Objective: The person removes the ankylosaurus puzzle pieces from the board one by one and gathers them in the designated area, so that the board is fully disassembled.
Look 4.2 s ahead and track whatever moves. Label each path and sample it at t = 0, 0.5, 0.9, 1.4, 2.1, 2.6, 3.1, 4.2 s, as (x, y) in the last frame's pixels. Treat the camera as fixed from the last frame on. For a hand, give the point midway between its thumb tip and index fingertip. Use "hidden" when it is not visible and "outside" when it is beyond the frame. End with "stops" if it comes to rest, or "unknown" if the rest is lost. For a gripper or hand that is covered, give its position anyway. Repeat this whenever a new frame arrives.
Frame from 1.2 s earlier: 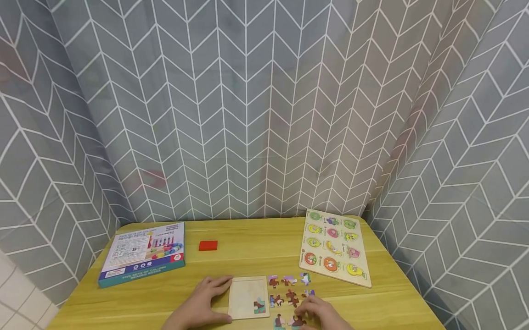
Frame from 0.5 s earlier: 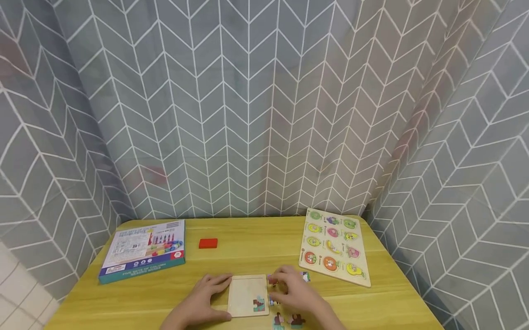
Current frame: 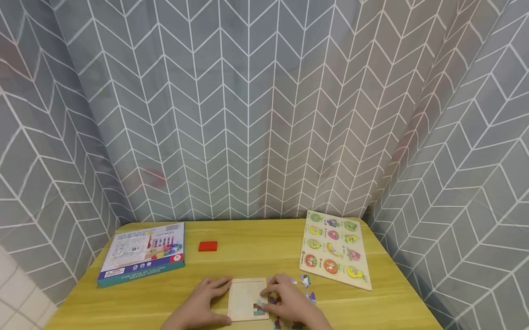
teal and brown jigsaw piece: (259, 309) (258, 309) (258, 309) (258, 308) (258, 307) (275, 297) (310, 304) (316, 321)
right hand: (257, 304) (255, 309) (254, 311) (255, 310) (255, 309) (271, 296) (307, 308) (316, 321)

